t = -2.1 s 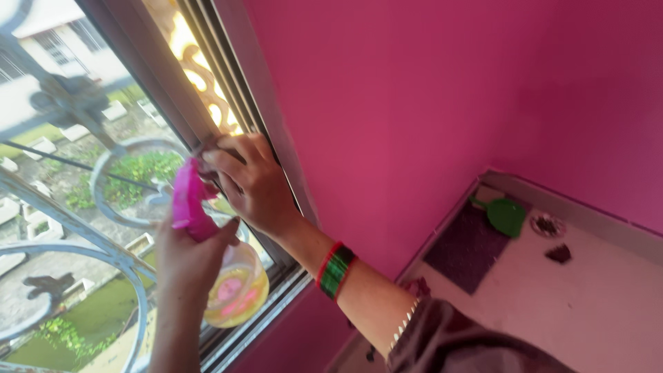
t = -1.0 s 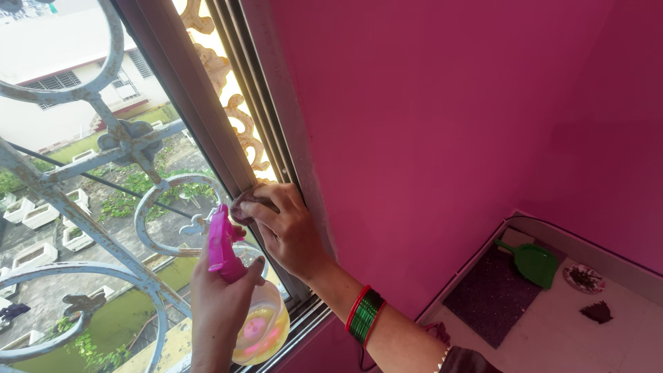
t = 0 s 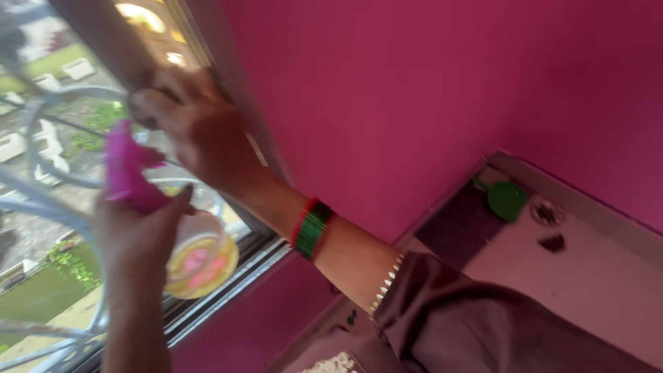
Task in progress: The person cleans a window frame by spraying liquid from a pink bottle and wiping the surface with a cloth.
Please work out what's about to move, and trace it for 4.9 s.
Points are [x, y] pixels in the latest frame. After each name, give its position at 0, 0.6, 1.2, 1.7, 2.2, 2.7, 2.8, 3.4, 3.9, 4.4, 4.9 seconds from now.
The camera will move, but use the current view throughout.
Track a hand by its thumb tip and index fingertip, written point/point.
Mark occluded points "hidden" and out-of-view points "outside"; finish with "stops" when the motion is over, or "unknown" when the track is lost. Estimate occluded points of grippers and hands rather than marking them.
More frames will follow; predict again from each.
clear spray bottle with pink trigger head: [174, 220] [160, 227] [174, 214] [168, 218] [186, 219] [182, 243] [176, 243] [187, 241] [189, 236] [190, 246] [195, 253]
small brown wiping cloth: [147, 98] [142, 115] [153, 111] [179, 112] [172, 127] [150, 138] [151, 145] [144, 128] [163, 150] [167, 151] [175, 150]
left hand: [191, 191]/[153, 148] [176, 199]/[132, 166] [189, 182]/[152, 157] [194, 194]/[169, 154] [194, 188]/[160, 158] [196, 212]/[160, 183] [191, 212]/[156, 184] [201, 213]/[165, 184] [202, 207]/[167, 180] [200, 219]/[168, 194] [206, 222]/[173, 199]
right hand: [165, 119]/[141, 100] [158, 134]/[130, 116] [168, 118]/[150, 109] [185, 118]/[169, 111] [178, 127]/[168, 127] [166, 147]/[154, 143] [165, 155]/[150, 148] [169, 151]/[144, 130] [161, 159]/[155, 149] [181, 163]/[161, 153] [183, 159]/[169, 148]

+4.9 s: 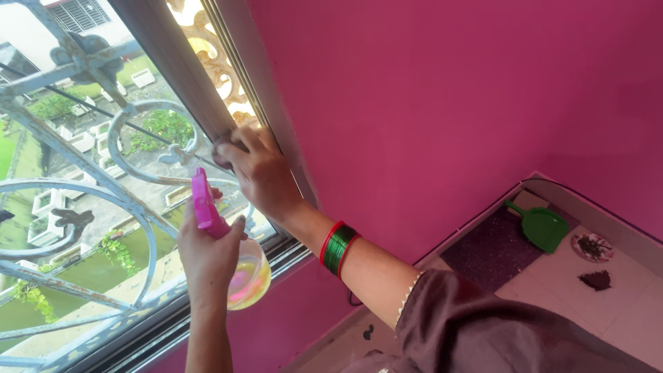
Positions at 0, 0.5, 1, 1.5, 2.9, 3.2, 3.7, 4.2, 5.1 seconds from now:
clear spray bottle with pink trigger head: [230, 245] [231, 238] [235, 246] [243, 245] [240, 245] [243, 256] [244, 254] [251, 259] [255, 268]
small brown wiping cloth: [224, 151] [241, 175] [234, 163] [231, 159] [233, 177] [230, 185] [243, 189] [243, 173] [257, 183]
left hand: [242, 218]/[217, 194] [246, 210]/[221, 186] [249, 222]/[225, 199] [255, 221]/[231, 194] [252, 222]/[229, 203] [253, 232]/[232, 214] [255, 231]/[233, 210] [262, 235]/[237, 211] [266, 242]/[245, 221]
right hand: [230, 160]/[220, 149] [249, 182]/[237, 174] [245, 173]/[235, 168] [237, 164]/[231, 162] [238, 185]/[231, 182] [240, 196]/[226, 190] [247, 195]/[242, 195] [249, 178]/[241, 176] [258, 191]/[254, 187]

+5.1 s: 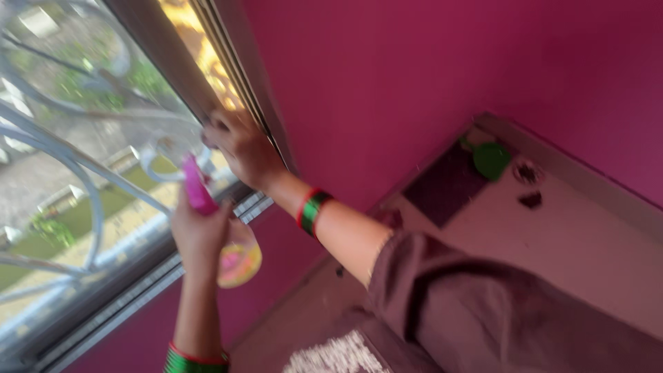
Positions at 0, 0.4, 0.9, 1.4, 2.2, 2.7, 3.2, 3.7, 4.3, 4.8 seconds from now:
clear spray bottle with pink trigger head: [221, 226] [206, 209] [209, 212] [207, 215] [213, 224] [216, 228] [214, 221] [218, 218] [215, 199] [217, 198]
small brown wiping cloth: [211, 133] [187, 124] [203, 146] [174, 136] [183, 133] [198, 157] [208, 166] [194, 142] [207, 136] [218, 147]
left hand: [230, 199]/[203, 178] [211, 186]/[182, 170] [219, 186]/[189, 170] [213, 191]/[180, 166] [216, 199]/[185, 183] [219, 203]/[186, 185] [219, 199]/[189, 178] [228, 196]/[200, 178] [223, 176]/[199, 156] [222, 177]/[197, 155]
right hand: [213, 143]/[208, 138] [198, 133]/[191, 129] [210, 152]/[200, 146] [175, 146]/[174, 141] [185, 142]/[180, 139] [204, 165]/[199, 163] [214, 172]/[203, 170] [197, 151]/[186, 146] [209, 143]/[208, 139] [219, 151]/[221, 151]

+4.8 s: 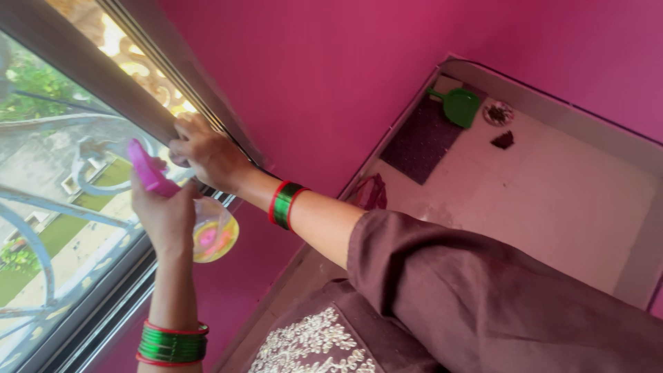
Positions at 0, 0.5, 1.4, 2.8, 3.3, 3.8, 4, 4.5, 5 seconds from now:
clear spray bottle with pink trigger head: [190, 205] [189, 211] [202, 225] [208, 237] [210, 243] [207, 246] [204, 251] [208, 266] [210, 266]
small brown wiping cloth: [180, 151] [178, 159] [188, 173] [187, 179] [179, 175] [190, 179] [192, 181] [189, 188] [196, 195]
left hand: [191, 182]/[158, 163] [190, 186]/[157, 167] [205, 200]/[172, 185] [213, 215]/[188, 196] [212, 220]/[186, 200] [209, 223]/[181, 205] [209, 228]/[179, 210] [213, 244]/[181, 227] [212, 240]/[181, 223]
right hand: [182, 155]/[184, 155] [179, 168]/[178, 163] [196, 174]/[187, 176] [199, 181]/[187, 183] [183, 176]/[180, 179] [193, 182]/[191, 185] [194, 186]/[194, 186] [191, 192]/[189, 194] [200, 196]/[190, 197]

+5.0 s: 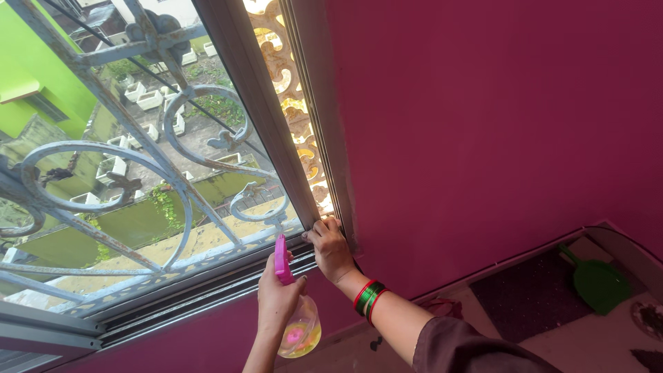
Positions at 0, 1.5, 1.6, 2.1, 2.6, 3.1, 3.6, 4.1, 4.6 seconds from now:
clear spray bottle with pink trigger head: [292, 299] [288, 286] [286, 290] [285, 297] [279, 300] [287, 312] [291, 307] [284, 294] [283, 297]
small brown wiping cloth: [309, 236] [329, 227] [328, 226] [319, 227] [330, 226] [315, 240] [319, 239] [300, 235] [315, 227]
left hand: [303, 278]/[289, 253] [300, 266]/[288, 245] [298, 271]/[286, 252] [295, 279]/[285, 260] [289, 280]/[277, 265] [295, 292]/[284, 272] [298, 285]/[286, 263] [293, 272]/[282, 254] [293, 274]/[282, 257]
right hand: [311, 238]/[304, 236] [299, 245]/[294, 236] [298, 246]/[292, 236] [286, 241]/[284, 234] [302, 239]/[298, 229] [287, 260]/[282, 251] [289, 255]/[286, 247] [289, 252]/[284, 242] [282, 244]/[283, 239]

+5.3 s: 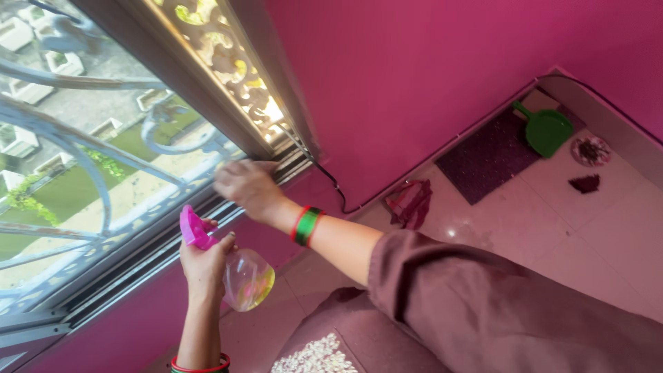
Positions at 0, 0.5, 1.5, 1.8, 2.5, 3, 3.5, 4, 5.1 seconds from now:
clear spray bottle with pink trigger head: [228, 260] [236, 257] [224, 249] [226, 246] [235, 236] [234, 242] [225, 240] [207, 259] [234, 251]
small brown wiping cloth: [257, 168] [255, 171] [232, 177] [248, 174] [271, 164] [266, 160] [269, 165] [234, 178] [238, 188]
left hand: [232, 236]/[214, 223] [241, 233]/[224, 217] [228, 224]/[210, 208] [232, 223]/[211, 198] [240, 210]/[220, 195] [237, 214]/[215, 201] [229, 216]/[208, 202] [211, 237]/[192, 220] [238, 230]/[228, 221]
right hand: [231, 193]/[222, 188] [227, 193]/[217, 190] [238, 185]/[225, 181] [221, 194]/[210, 189] [240, 187]/[232, 182] [238, 179]/[230, 169] [245, 184]/[233, 177] [230, 190]/[218, 190] [236, 195]/[226, 197]

